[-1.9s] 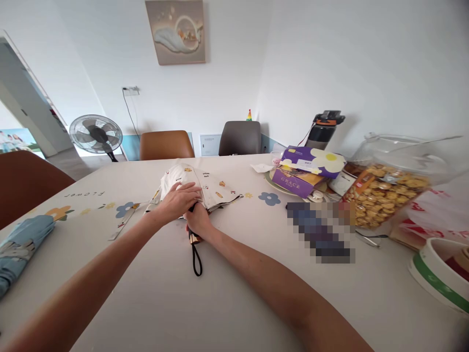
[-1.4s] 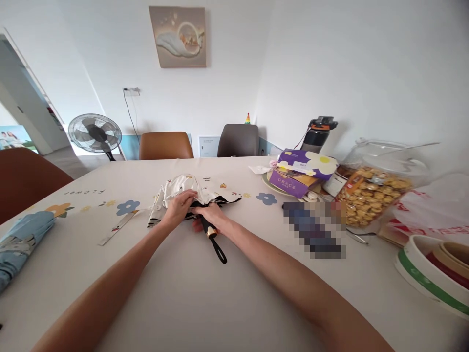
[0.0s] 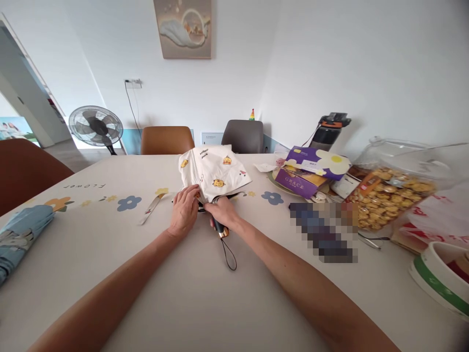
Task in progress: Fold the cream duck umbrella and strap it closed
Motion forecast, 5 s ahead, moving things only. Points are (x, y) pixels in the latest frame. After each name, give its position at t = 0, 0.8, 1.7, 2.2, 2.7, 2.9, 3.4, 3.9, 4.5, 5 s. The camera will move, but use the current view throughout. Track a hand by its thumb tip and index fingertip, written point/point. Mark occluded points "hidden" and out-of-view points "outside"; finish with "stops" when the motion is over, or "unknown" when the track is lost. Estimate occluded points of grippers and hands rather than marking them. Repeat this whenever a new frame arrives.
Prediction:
cream duck-print folding umbrella: (210, 183) (209, 189) (211, 186) (205, 187) (204, 190) (204, 188) (205, 190) (203, 191) (198, 195) (194, 188)
left hand: (195, 199)/(201, 190) (203, 205)/(205, 208) (212, 192)/(216, 191) (181, 200)/(178, 201) (156, 194)/(157, 191) (161, 195)/(168, 189) (168, 199)/(176, 197) (195, 203)/(214, 195) (197, 206)/(206, 201) (194, 200)/(204, 196)
right hand: (203, 209)/(208, 211) (211, 196)/(210, 203) (203, 212)/(207, 214) (201, 212)/(206, 214) (201, 212)/(207, 215) (201, 211)/(207, 214) (200, 211)/(207, 213) (199, 212)/(205, 213) (189, 209)/(193, 217) (190, 214)/(195, 215)

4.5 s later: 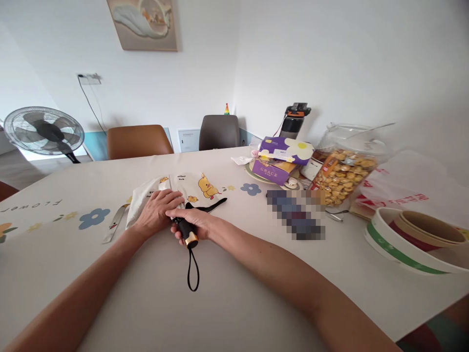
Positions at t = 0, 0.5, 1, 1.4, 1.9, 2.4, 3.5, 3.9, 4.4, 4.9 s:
cream duck-print folding umbrella: (174, 197) (168, 190) (176, 192) (169, 188) (177, 187) (178, 188) (168, 182) (159, 181) (169, 190) (169, 190)
left hand: (175, 208)/(185, 202) (170, 203)/(181, 197) (169, 207)/(178, 186) (161, 205)/(165, 181) (156, 202)/(168, 188) (179, 182)/(189, 178) (133, 179)/(145, 168) (108, 178)/(119, 179) (124, 198)/(125, 188) (134, 201)/(135, 195)

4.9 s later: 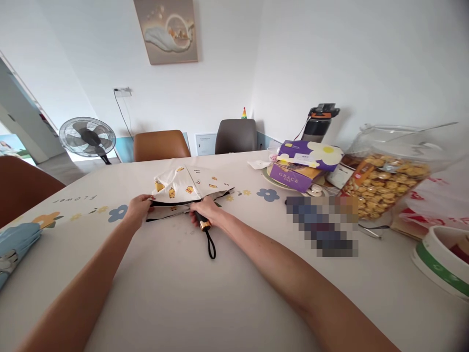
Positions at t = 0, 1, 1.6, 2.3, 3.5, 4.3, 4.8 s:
left hand: (155, 200)/(155, 194) (186, 208)/(197, 193) (161, 194)/(157, 184) unknown

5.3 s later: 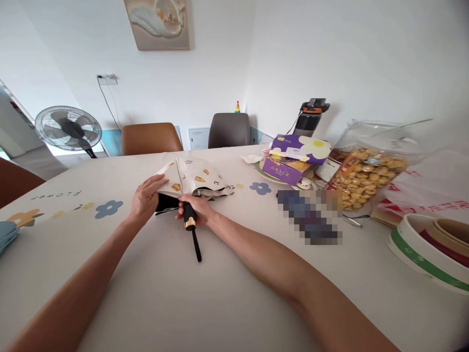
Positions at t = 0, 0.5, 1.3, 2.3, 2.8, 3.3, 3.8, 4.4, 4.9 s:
left hand: (153, 192)/(168, 181) (167, 197)/(173, 190) (194, 170)/(202, 165) (140, 202)/(145, 189) (141, 191)/(143, 179) (175, 197)/(186, 187) (174, 205)/(183, 187) (196, 190)/(196, 177) (204, 175)/(209, 169)

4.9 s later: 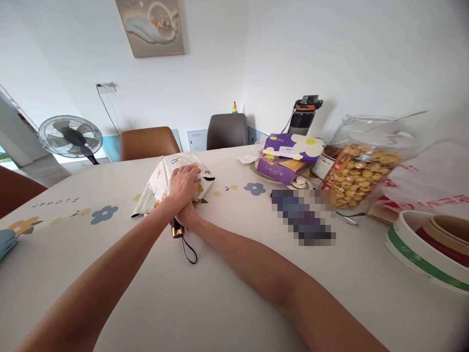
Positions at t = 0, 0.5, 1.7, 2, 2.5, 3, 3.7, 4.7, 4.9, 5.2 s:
cream duck-print folding umbrella: (174, 185) (174, 181) (169, 187) (164, 187) (161, 193) (155, 196) (161, 191) stops
left hand: (196, 178)/(201, 172) (145, 170)/(144, 175) (131, 194)/(128, 183) (166, 170)/(162, 159) (169, 175)/(166, 170) (183, 187)/(186, 176) (142, 155)/(142, 152) (130, 204)/(130, 199) (129, 203)/(131, 199) (126, 204)/(128, 200)
right hand: (168, 209)/(167, 204) (167, 206)/(172, 210) (167, 200)/(173, 204) (163, 210)/(169, 214) (162, 212)/(166, 220) (164, 213)/(164, 218) (159, 211)/(168, 216) (164, 199)/(171, 204) (171, 188)/(173, 201) (175, 184)/(174, 200)

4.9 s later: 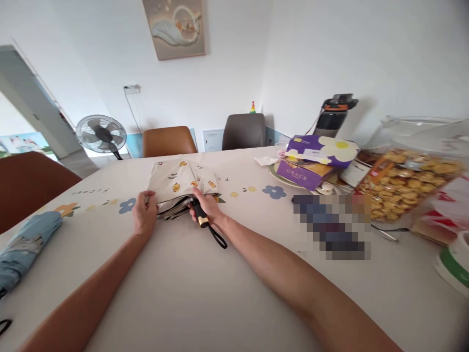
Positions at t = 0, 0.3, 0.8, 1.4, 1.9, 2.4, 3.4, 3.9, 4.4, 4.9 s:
cream duck-print folding umbrella: (185, 187) (183, 186) (184, 182) (169, 182) (158, 193) (176, 183) (187, 200) (186, 195) stops
left hand: (152, 198)/(153, 194) (149, 198)/(151, 194) (143, 199)/(143, 194) (155, 179)/(163, 181) (159, 181)/(158, 177) (151, 177)/(167, 183) (145, 200)/(148, 192) (215, 197)/(230, 197) (235, 200)/(237, 201) (218, 167)/(223, 165)
right hand: (191, 186)/(192, 199) (195, 182)/(193, 198) (187, 194)/(192, 202) (169, 209)/(179, 210) (152, 239)/(160, 241) (187, 208)/(202, 221) (184, 210)/(188, 218) (187, 209)/(188, 214) (185, 201)/(189, 208) (186, 210)/(187, 215)

